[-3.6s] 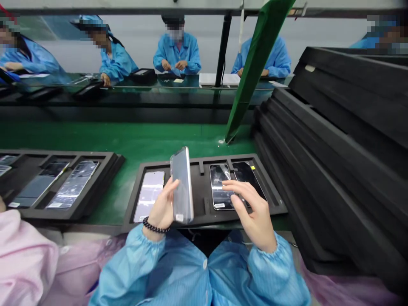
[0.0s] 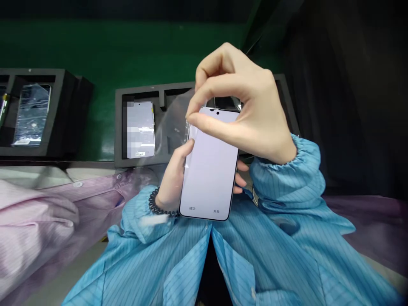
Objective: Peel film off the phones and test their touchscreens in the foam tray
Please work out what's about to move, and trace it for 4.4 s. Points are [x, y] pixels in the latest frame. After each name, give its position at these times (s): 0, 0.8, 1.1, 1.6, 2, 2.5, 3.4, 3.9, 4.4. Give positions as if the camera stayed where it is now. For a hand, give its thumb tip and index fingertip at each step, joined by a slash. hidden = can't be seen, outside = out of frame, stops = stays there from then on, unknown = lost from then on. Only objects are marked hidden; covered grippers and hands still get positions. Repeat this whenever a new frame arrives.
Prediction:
smartphone with pale lit screen: [209, 165] [195, 152] [173, 120] [187, 112] stops
smartphone with pale lit screen and yellow tag: [141, 129] [141, 129] [141, 129] [141, 129] [133, 127] [139, 120] [202, 166] [208, 163] [212, 161]
clear protective film with white label: [170, 153] [170, 132] [173, 121] [188, 113] stops
clear protective film with white label: [141, 129] [141, 129] [141, 129] hidden hidden hidden [201, 167] [203, 178] [210, 159]
left hand: [198, 131]/[243, 161] [191, 128]/[223, 137] [182, 114]/[181, 111] [169, 116]/[160, 92] [134, 118]/[126, 112] [118, 95]/[155, 108] [177, 134]/[225, 151] unknown
right hand: [185, 108]/[193, 117] [230, 106]/[218, 79] [238, 124]/[234, 116] [237, 126]/[232, 124] [237, 126]/[232, 125] [234, 126]/[228, 126] [239, 146]/[237, 162] [230, 206]/[228, 222] [212, 121]/[211, 139]

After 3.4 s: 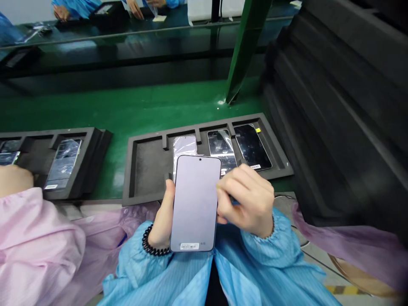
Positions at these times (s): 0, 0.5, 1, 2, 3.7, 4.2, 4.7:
smartphone with pale lit screen and yellow tag: [195, 203] [201, 199] [206, 195] [206, 201] hidden hidden [167, 181]
clear protective film with white label: [195, 203] [196, 215] [198, 199] [143, 178] [169, 156] [172, 158] [166, 183]
right hand: [223, 186]/[221, 201] [215, 247]/[214, 264] [194, 173]/[195, 185] [210, 149]/[195, 159] [163, 236]/[152, 206] [168, 211]/[158, 191] [223, 192]/[211, 180]

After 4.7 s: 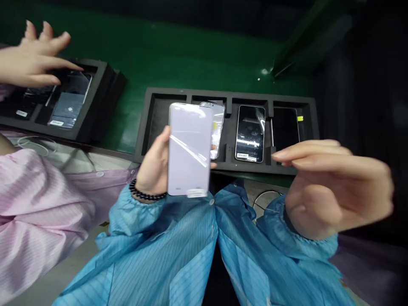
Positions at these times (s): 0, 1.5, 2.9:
smartphone with pale lit screen and yellow tag: [190, 150] [171, 122] [171, 122]
clear protective film with white label: [190, 151] [171, 122] [171, 122]
left hand: [171, 121]/[206, 127] [156, 165]/[160, 141] [156, 165]/[156, 139]
right hand: [306, 183]/[291, 163] [201, 160]/[197, 148] [202, 159]/[197, 141]

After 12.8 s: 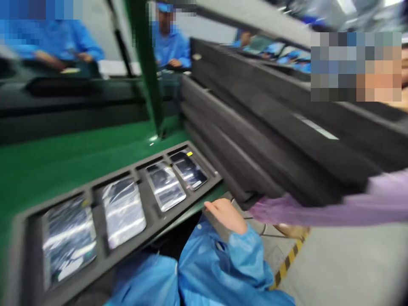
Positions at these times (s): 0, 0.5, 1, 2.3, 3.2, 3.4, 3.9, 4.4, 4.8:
right hand: [204, 204]/[203, 216] [168, 204]/[162, 210] [122, 196]/[118, 189] [122, 246]/[106, 234] [116, 206]/[112, 192] [122, 203]/[115, 187] [143, 199]/[140, 201] [140, 195]/[128, 190] [143, 187]/[125, 189]

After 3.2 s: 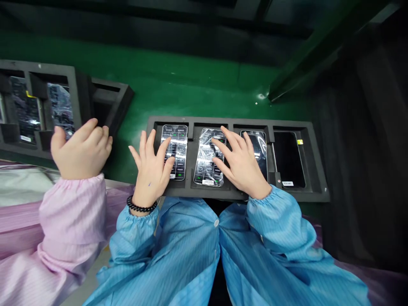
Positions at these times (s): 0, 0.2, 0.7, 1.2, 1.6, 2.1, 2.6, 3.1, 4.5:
left hand: [171, 155]/[171, 138] [174, 151]/[173, 139] [190, 151]/[185, 122] [182, 138]/[173, 109] [181, 134]/[175, 115] [181, 139]/[175, 113] [180, 145]/[176, 113] [156, 157]/[154, 135] [160, 150]/[164, 138]
right hand: [213, 158]/[212, 141] [222, 160]/[221, 141] [233, 166]/[226, 164] [229, 158]/[220, 146] [234, 153]/[217, 143] [231, 154]/[216, 149] [233, 158]/[215, 154] [226, 156]/[217, 149] [222, 148]/[217, 147]

